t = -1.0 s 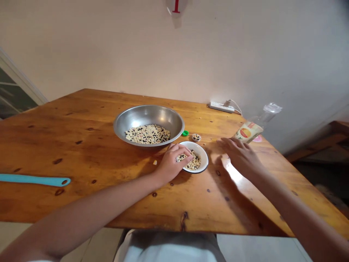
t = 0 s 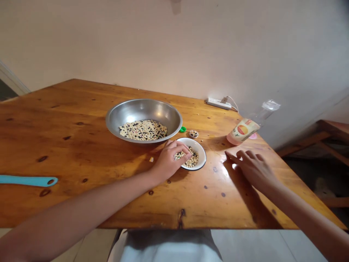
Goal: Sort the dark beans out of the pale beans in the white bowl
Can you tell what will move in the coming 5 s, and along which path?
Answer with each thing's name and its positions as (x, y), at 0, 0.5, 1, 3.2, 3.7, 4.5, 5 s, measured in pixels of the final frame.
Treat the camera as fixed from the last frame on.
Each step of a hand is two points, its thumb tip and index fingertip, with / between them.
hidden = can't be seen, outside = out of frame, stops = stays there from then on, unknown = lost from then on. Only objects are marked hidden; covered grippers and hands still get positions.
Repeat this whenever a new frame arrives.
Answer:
right hand: (237, 163)/(224, 154) (241, 171)/(224, 161) (245, 173)/(226, 162) unknown

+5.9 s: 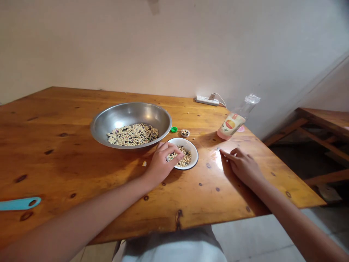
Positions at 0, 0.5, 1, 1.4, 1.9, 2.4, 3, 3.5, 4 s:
right hand: (228, 159)/(218, 153) (231, 160)/(221, 155) (223, 120)/(221, 131) (201, 144)/(198, 132) (197, 118)/(196, 108) (205, 147)/(201, 132) (211, 121)/(218, 100) (197, 132)/(201, 121) (205, 143)/(206, 130)

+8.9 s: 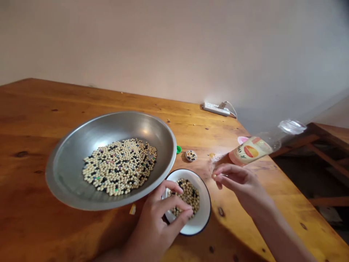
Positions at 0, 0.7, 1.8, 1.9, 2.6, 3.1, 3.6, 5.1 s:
small bottle cap filled with beans: (191, 156) (191, 156) (191, 156) (191, 156) (191, 156) (204, 167) (220, 206) (217, 201)
single pale bean: (214, 176) (198, 197) (192, 209) (192, 209) hidden hidden hidden hidden
right hand: (210, 176)/(209, 176) (198, 198)/(197, 196) (195, 211)/(192, 209) (195, 211)/(193, 212) (201, 165)/(199, 152) (205, 171)/(201, 157) (218, 211)/(216, 194) (223, 190)/(214, 176)

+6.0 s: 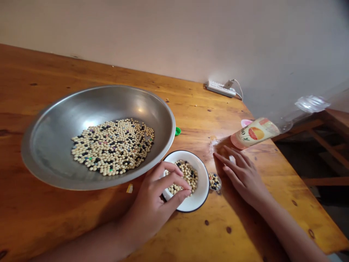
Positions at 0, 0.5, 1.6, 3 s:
right hand: (221, 168)/(213, 154) (237, 167)/(231, 157) (224, 157)/(218, 143) (218, 147)/(214, 138)

